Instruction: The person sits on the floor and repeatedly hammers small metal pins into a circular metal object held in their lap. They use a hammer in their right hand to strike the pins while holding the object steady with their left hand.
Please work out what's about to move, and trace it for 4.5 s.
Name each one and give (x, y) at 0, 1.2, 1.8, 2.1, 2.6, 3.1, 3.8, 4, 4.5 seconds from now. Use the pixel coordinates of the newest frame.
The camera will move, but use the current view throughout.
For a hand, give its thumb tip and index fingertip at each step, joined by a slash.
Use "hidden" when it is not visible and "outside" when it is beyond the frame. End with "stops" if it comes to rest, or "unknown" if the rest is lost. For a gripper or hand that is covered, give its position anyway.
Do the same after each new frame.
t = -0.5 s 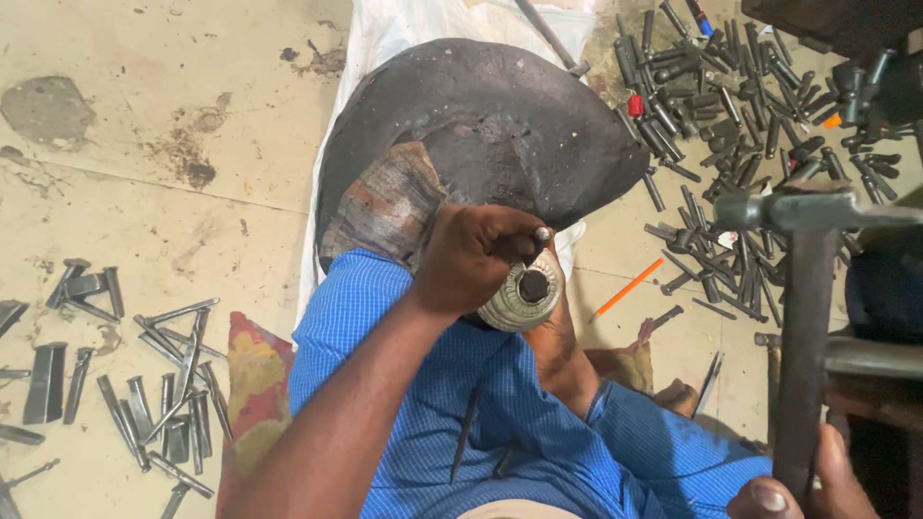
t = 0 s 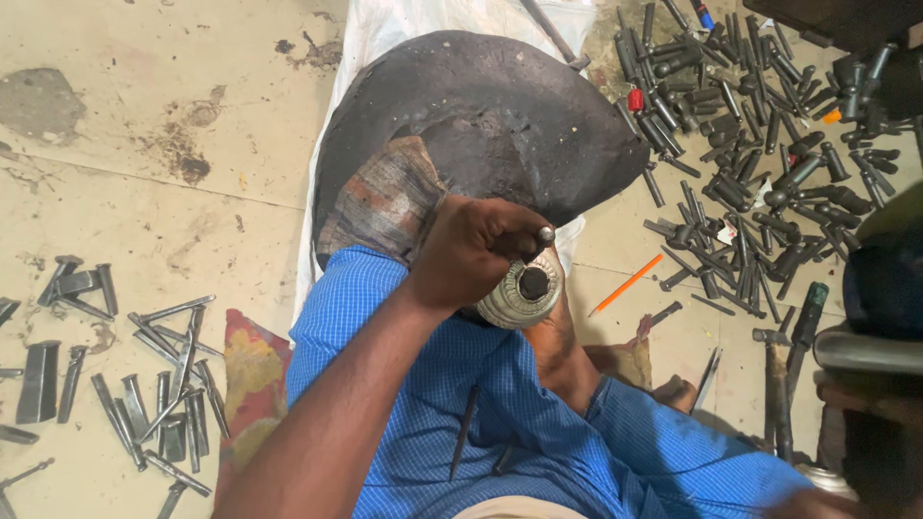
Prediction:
steel hammer with dark handle: hidden (660, 235) (715, 321) (735, 321) (795, 311) (791, 317) (830, 323) (806, 328) (760, 339)
small metal punch: (544, 239) (460, 238) (537, 265) (546, 271) (556, 275) (537, 272) (545, 291) (547, 292) (531, 283)
round embossed silver vessel: (521, 290) (529, 281) (542, 298) (547, 297) (548, 297) (542, 298) (543, 302) stops
left hand: (541, 250)/(549, 231) (467, 228)/(469, 222) (530, 274)/(540, 254) (533, 282)/(547, 257) (542, 288)/(555, 262) (526, 283)/(538, 259) (525, 298)/(542, 277) (526, 295)/(544, 277) (526, 292)/(534, 272)
right hand: (702, 455)/(717, 408) (619, 332)/(627, 313) (718, 419)/(754, 379) (743, 430)/(758, 404) (800, 452)/(807, 411) (782, 433)/(778, 398) (819, 425)/(814, 394) (626, 299)/(609, 261) (752, 439)/(730, 406)

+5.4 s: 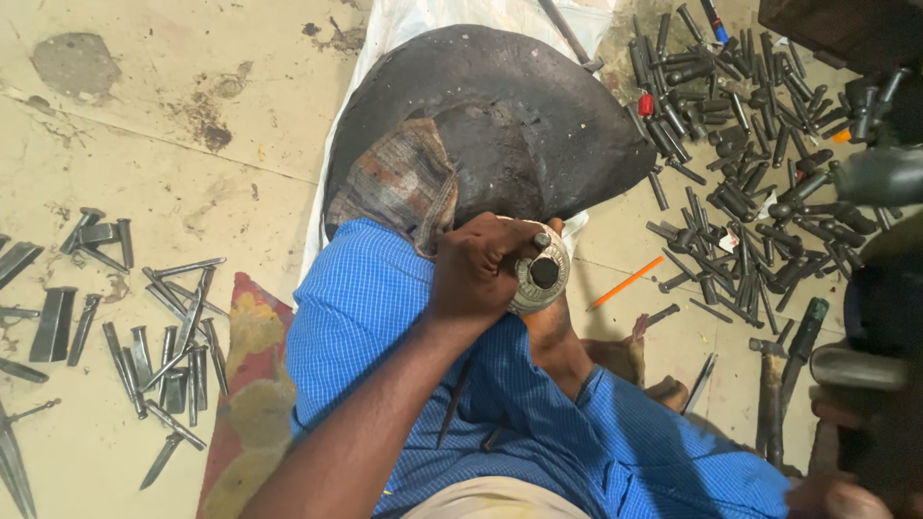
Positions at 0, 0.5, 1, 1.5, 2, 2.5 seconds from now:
steel hammer with dark handle: (891, 187) (758, 309) (779, 337) (630, 319) (743, 364) hidden
left hand: (528, 251)/(542, 227) (528, 245)/(536, 226) (554, 239)/(556, 228) (544, 248)/(553, 230) (555, 243)/(562, 218) (559, 237)/(561, 228)
right hand: (800, 419)/(780, 391) (776, 412)/(756, 383) (748, 449)/(768, 410) (660, 434)/(686, 389) (700, 461)/(728, 422) (670, 446)/(696, 398)

